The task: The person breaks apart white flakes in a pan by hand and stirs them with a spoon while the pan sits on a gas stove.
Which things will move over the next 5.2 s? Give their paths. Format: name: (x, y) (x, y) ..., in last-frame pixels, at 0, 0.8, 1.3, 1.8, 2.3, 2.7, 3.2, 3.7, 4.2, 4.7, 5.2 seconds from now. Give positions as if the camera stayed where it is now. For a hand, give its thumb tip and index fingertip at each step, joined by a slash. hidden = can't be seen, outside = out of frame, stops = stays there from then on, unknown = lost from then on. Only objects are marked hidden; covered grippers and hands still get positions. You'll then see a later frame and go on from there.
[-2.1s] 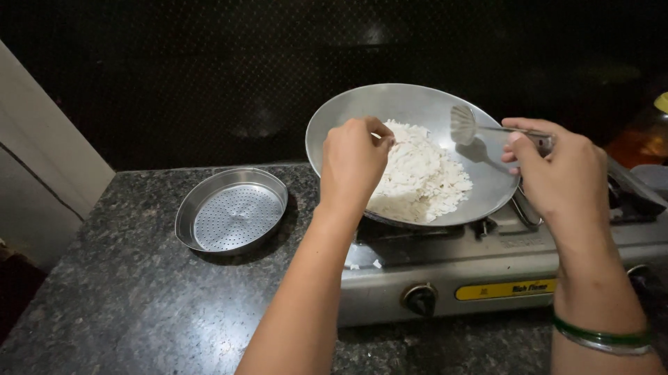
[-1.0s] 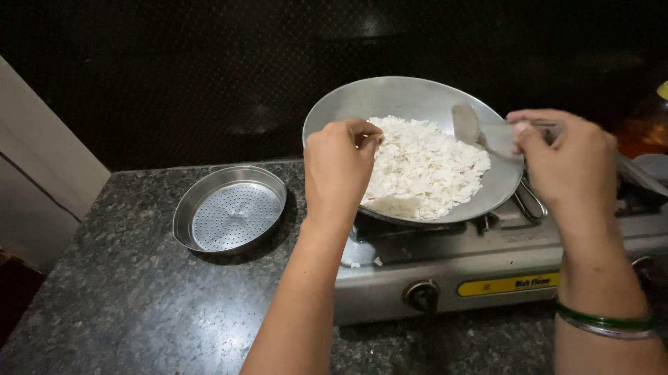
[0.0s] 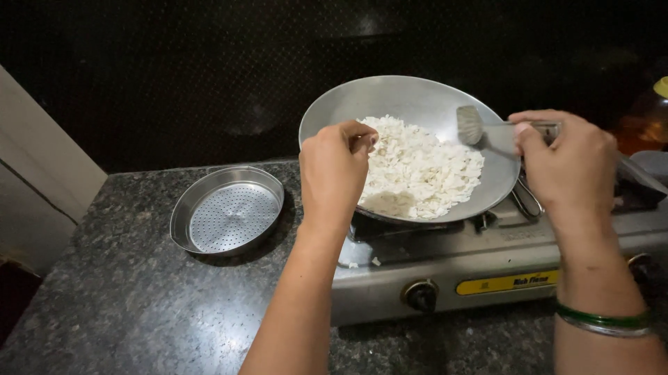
steel serving spoon: (499, 127) (466, 146) (419, 113) (471, 113) (426, 142) (439, 160) (475, 142) (444, 161) (475, 155) (505, 143) (464, 157)
left hand: (371, 138)/(370, 131) (368, 140)/(369, 132) (359, 141)/(368, 131) (354, 139)/(356, 128) (355, 133)/(357, 122) (354, 133)/(357, 125) (358, 133)/(359, 123) (361, 136)/(361, 124) (362, 135)/(361, 126) stops
right hand: (523, 128)/(517, 121) (500, 141)/(492, 137) (442, 104)/(439, 99) (519, 108)/(507, 103) (462, 135)/(452, 129) (484, 148)/(475, 145) (506, 132)/(499, 131) (480, 148)/(471, 143) (507, 145)/(501, 143) (540, 135)/(534, 134) (501, 146)/(492, 143)

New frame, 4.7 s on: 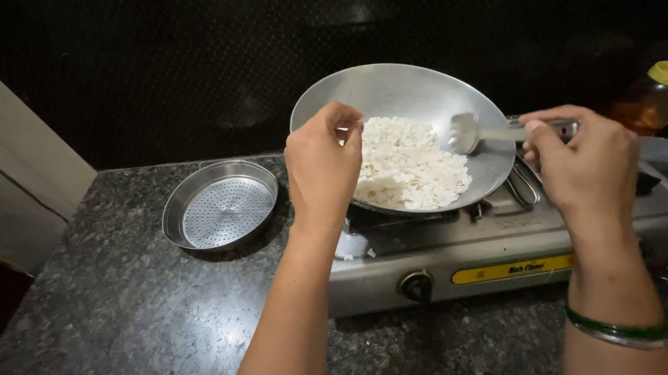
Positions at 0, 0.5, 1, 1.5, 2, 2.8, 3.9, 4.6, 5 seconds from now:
steel serving spoon: (501, 132) (460, 147) (493, 108) (399, 114) (452, 103) (434, 107) (407, 152) (438, 120) (451, 82)
left hand: (356, 125)/(354, 117) (355, 121)/(354, 115) (350, 123)/(349, 115) (333, 121)/(331, 115) (346, 120)/(343, 115) (360, 126)/(357, 119) (353, 122)/(348, 118) (356, 126)/(351, 123) (349, 122)/(346, 119)
right hand: (537, 123)/(530, 123) (497, 135)/(488, 132) (525, 98)/(522, 94) (417, 113)/(408, 107) (501, 97)/(494, 93) (479, 119)/(468, 102) (441, 144)/(425, 142) (476, 123)/(462, 110) (496, 87)/(471, 66)

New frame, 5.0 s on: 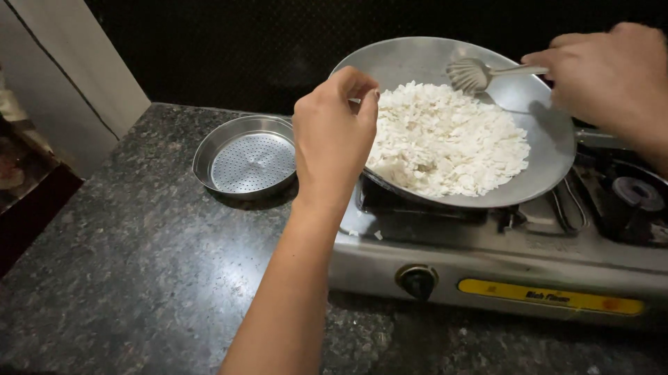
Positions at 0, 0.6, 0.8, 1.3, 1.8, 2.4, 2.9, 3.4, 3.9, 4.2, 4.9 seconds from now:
steel serving spoon: (506, 72) (449, 117) (480, 65) (465, 103) (497, 76) (468, 111) (510, 70) (517, 157) (482, 100) (515, 83) (410, 72)
left hand: (372, 89)/(371, 86) (358, 90)/(359, 86) (363, 91)/(362, 85) (362, 90)/(361, 85) (365, 92)/(364, 83) (370, 90)/(368, 85) (377, 93)/(376, 86) (377, 97)/(375, 89) (371, 97)/(368, 90) (372, 96)/(369, 89) (344, 90)/(339, 85)
right hand: (557, 87)/(535, 57) (492, 82)/(464, 94) (533, 51)/(510, 58) (520, 91)/(487, 87) (548, 85)/(535, 70) (505, 110)/(501, 112) (554, 83)/(538, 65) (548, 161)/(546, 149) (528, 103)/(524, 105) (561, 89)/(569, 72) (457, 61)/(437, 57)

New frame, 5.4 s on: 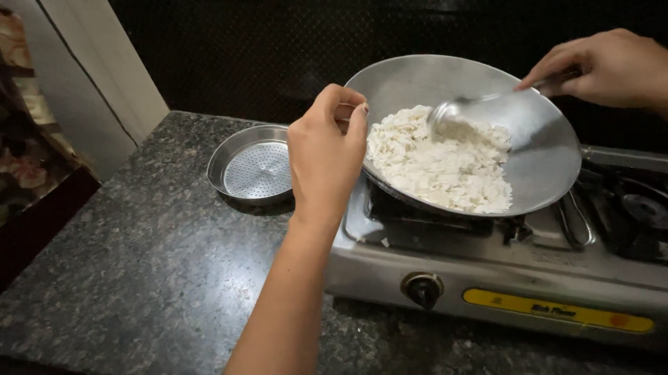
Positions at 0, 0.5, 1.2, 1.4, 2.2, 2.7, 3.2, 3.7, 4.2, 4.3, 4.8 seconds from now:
steel serving spoon: (488, 98) (483, 125) (518, 139) (492, 155) (452, 163) (507, 148) (487, 104) (441, 95) (490, 127) (491, 89) (490, 136)
left hand: (359, 107)/(357, 102) (364, 106)/(361, 104) (371, 108)/(369, 106) (369, 109)/(368, 108) (373, 108)/(368, 107) (374, 111)/(371, 109) (376, 111)/(371, 110) (368, 113)/(365, 110) (374, 115)/(369, 112) (382, 116)/(378, 114) (385, 117)/(381, 115)
right hand: (538, 100)/(525, 94) (526, 125)/(504, 112) (537, 137)/(530, 130) (501, 151)/(506, 146) (496, 164)/(471, 159) (547, 154)/(537, 145) (557, 112)/(532, 99) (499, 94)/(463, 86) (539, 103)/(510, 111) (548, 90)/(525, 90) (539, 128)/(505, 127)

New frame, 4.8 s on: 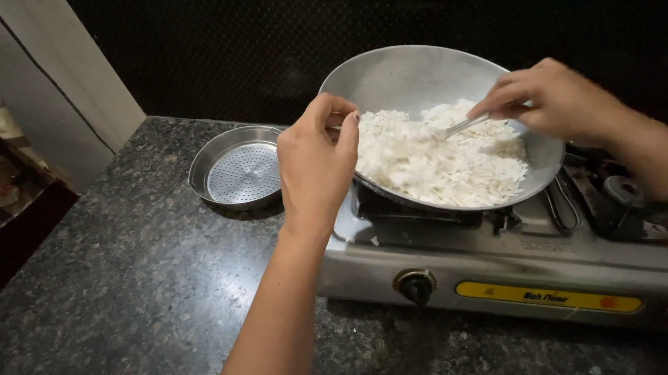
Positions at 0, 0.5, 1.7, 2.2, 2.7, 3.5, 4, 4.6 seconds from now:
steel serving spoon: (464, 125) (493, 110) (490, 162) (473, 117) (500, 66) (432, 128) (469, 92) (484, 79)
left hand: (353, 114)/(349, 112) (357, 114)/(352, 111) (356, 110)/(353, 108) (357, 111)/(351, 110) (351, 111)/(346, 108) (329, 110)/(328, 106) (340, 115)/(338, 107) (344, 118)/(342, 106)
right hand: (512, 114)/(478, 115) (541, 111)/(523, 97) (521, 145)/(525, 156) (502, 123)/(495, 112) (543, 67)/(536, 60) (466, 106)/(444, 111) (500, 106)/(491, 83) (524, 77)/(518, 72)

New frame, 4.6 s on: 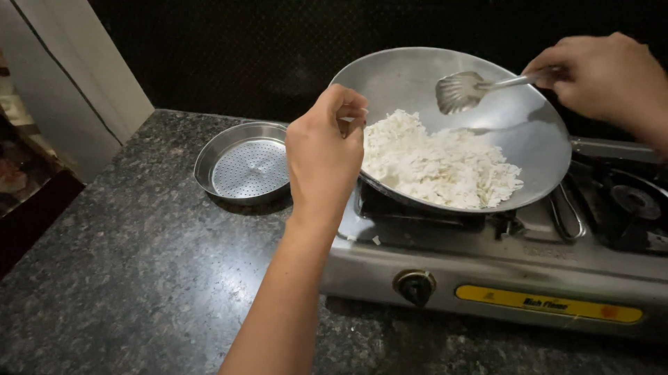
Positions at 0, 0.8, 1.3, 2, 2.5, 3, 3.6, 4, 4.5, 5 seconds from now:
steel serving spoon: (499, 84) (461, 137) (439, 161) (479, 122) (505, 75) (404, 120) (465, 80) (475, 115) (500, 114) (449, 139)
left hand: (360, 115)/(359, 104) (365, 116)/(358, 105) (363, 108)/(359, 105) (361, 108)/(358, 102) (353, 112)/(349, 106) (321, 111)/(318, 107) (344, 113)/(340, 107) (344, 115)/(341, 109) (351, 115)/(346, 111) (366, 121)/(359, 115)
right hand: (541, 84)/(534, 78) (482, 136)/(488, 146) (470, 156)/(462, 154) (511, 130)/(496, 120) (541, 91)/(526, 71) (432, 107)/(408, 113) (494, 93)/(483, 74) (507, 107)/(489, 106) (531, 110)/(511, 105) (463, 138)/(469, 151)

